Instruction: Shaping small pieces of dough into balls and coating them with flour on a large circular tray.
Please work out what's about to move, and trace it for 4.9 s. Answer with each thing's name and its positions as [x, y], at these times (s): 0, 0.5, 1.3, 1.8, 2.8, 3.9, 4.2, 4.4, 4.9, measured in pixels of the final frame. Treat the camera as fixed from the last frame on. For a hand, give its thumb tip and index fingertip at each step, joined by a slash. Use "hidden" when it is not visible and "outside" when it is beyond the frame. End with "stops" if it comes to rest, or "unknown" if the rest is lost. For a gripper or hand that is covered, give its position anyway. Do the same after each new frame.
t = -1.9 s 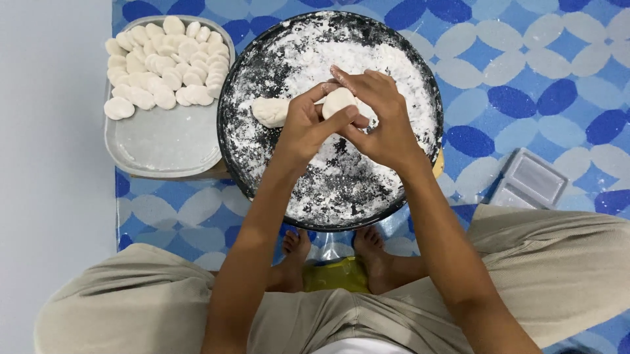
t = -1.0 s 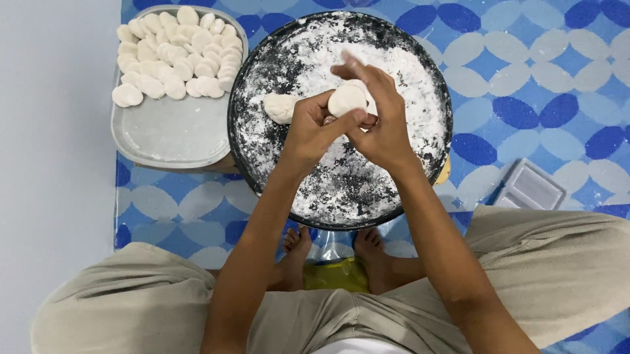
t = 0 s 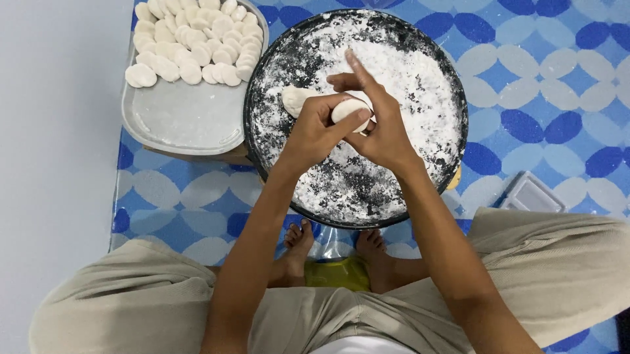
flat white dough disc: [350, 115] [372, 113] [402, 104] [408, 103] [357, 102] [385, 91] [393, 90] [394, 89] [402, 93]
left hand: [365, 112]/[372, 117] [379, 104]/[365, 130] [404, 89]/[394, 121] [406, 94]/[396, 118] [362, 109]/[370, 99] [370, 94]/[377, 82] [383, 92]/[387, 79] [383, 89]/[384, 81] [375, 105]/[377, 106]
right hand: [325, 122]/[345, 58] [340, 117]/[375, 53] [374, 125]/[404, 62] [375, 110]/[390, 80] [337, 101]/[360, 43] [365, 110]/[387, 62] [384, 104]/[395, 67] [390, 96]/[395, 68] [403, 111]/[407, 95]

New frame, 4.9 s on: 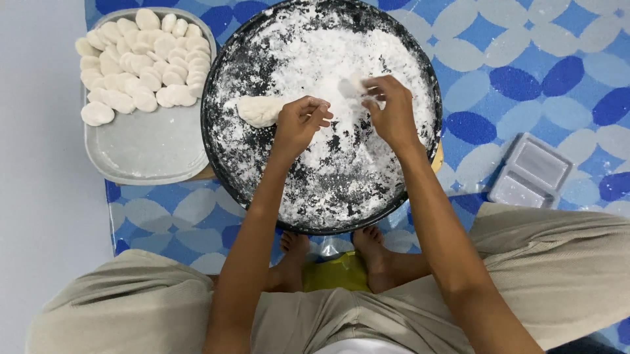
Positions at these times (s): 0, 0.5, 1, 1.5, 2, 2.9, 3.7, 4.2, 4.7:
flat white dough disc: [358, 85] [354, 87] [350, 96] [352, 93] [353, 91] hidden hidden [354, 89] hidden
left hand: [328, 105]/[332, 105] [331, 127]/[331, 115] [319, 128]/[328, 124] [310, 137]/[322, 133] [312, 140]/[321, 137] [318, 143]/[323, 137] [313, 139]/[320, 142] stops
right hand: [363, 104]/[363, 86] [355, 100]/[365, 71] [312, 128]/[343, 89] [323, 132]/[348, 90] [336, 111]/[368, 70] [326, 105]/[359, 57] [325, 112]/[351, 76] [334, 101]/[364, 63] [315, 132]/[342, 97]

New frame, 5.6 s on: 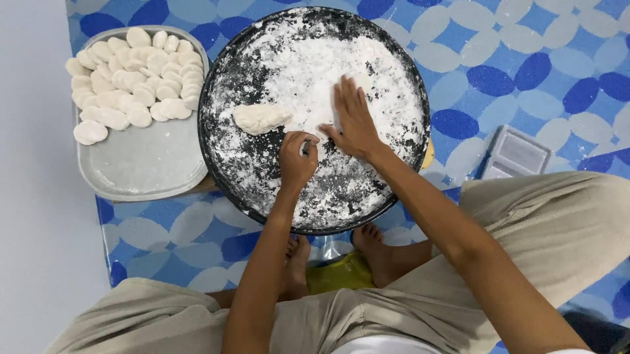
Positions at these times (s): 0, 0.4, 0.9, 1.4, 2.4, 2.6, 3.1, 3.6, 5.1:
right hand: [314, 123]/[332, 86] [336, 102]/[361, 70] [365, 95]/[368, 77] [351, 92]/[369, 62] [325, 115]/[357, 83] [343, 101]/[374, 74] [334, 109]/[357, 80] [357, 101]/[349, 89] [352, 103]/[351, 87]

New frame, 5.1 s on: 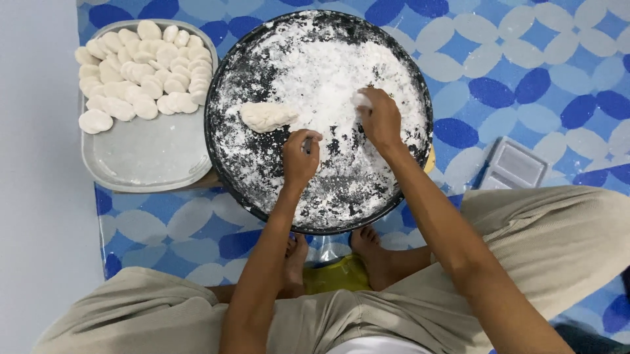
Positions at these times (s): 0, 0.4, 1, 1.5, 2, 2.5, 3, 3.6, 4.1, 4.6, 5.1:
flat white dough disc: [362, 100] [305, 107] [259, 106] [249, 119] [262, 122] [270, 125] [273, 121] [261, 120] [182, 117] [88, 124] [78, 125]
left hand: [312, 138]/[321, 136] [296, 107]/[297, 103] [251, 108]/[252, 100] [239, 111]/[247, 106] [252, 108]/[263, 109] [265, 111]/[279, 113] [274, 120]/[285, 108] [257, 119]/[269, 108] [180, 115]/[172, 112] [99, 130]/[92, 128] [82, 131]/[72, 125]
right hand: [359, 106]/[358, 91] [312, 93]/[305, 100] [269, 107]/[259, 100] [258, 108]/[249, 97] [254, 142]/[246, 99] [260, 147]/[250, 108] [259, 127]/[268, 97] [260, 133]/[257, 106] [282, 151]/[288, 103] [275, 153]/[288, 110] [280, 150]/[288, 111]

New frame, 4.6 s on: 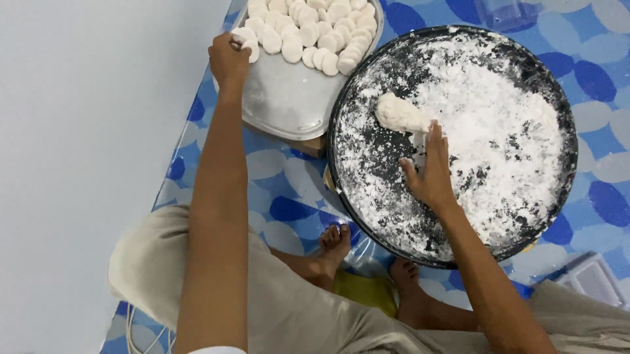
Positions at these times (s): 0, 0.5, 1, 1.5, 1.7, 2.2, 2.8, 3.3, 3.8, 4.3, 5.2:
small white dough ball: hidden hidden hidden hidden hidden hidden [424, 146] [452, 156] [516, 140] [518, 140] [558, 162]
left hand: [247, 52]/[243, 47] [235, 46]/[231, 37] [368, 86]/[381, 67] [405, 135]/[415, 111] [406, 135]/[413, 111] [406, 132]/[411, 113] [408, 136]/[415, 118] [403, 131]/[408, 112] [434, 144]/[426, 109] [529, 150]/[520, 144] [559, 171]/[539, 173]
right hand: [401, 157]/[434, 123] [405, 157]/[434, 124] [414, 146]/[433, 124] [408, 130]/[418, 120] [413, 131]/[417, 124] [421, 142]/[420, 131] [434, 152]/[426, 139] [459, 165]/[448, 154] [514, 150]/[516, 138] [517, 144]/[549, 144] [568, 156]/[556, 127]

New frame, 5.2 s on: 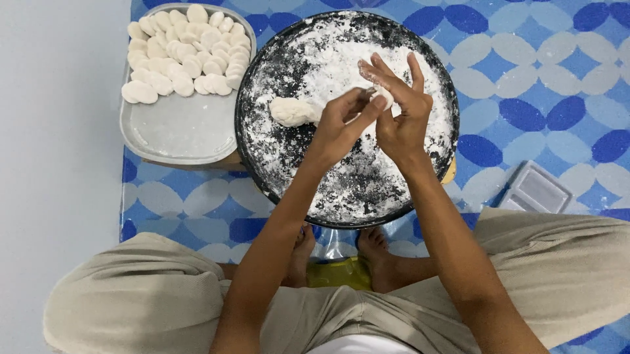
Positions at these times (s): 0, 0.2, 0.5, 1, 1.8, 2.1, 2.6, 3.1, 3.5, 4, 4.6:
small white dough ball: [380, 97] [372, 94] [363, 89] [384, 99] [395, 90] [412, 83] [368, 88] [344, 140] [357, 147] [347, 147] [349, 146]
left hand: [382, 104]/[381, 112] [380, 100]/[381, 111] [360, 94]/[366, 109] [384, 113]/[383, 117] [385, 101]/[393, 97] [389, 90]/[408, 89] [378, 105]/[386, 90] [352, 144]/[354, 147] [361, 150]/[365, 151] [353, 155]/[353, 142] [351, 155]/[355, 139]
right hand: [377, 89]/[364, 71] [364, 83]/[360, 56] [364, 94]/[357, 60] [392, 95]/[382, 56] [411, 100]/[389, 59] [429, 100]/[404, 55] [379, 92]/[374, 70] [377, 144]/[383, 125] [362, 150]/[352, 135] [354, 151]/[345, 139] [354, 152]/[347, 134]

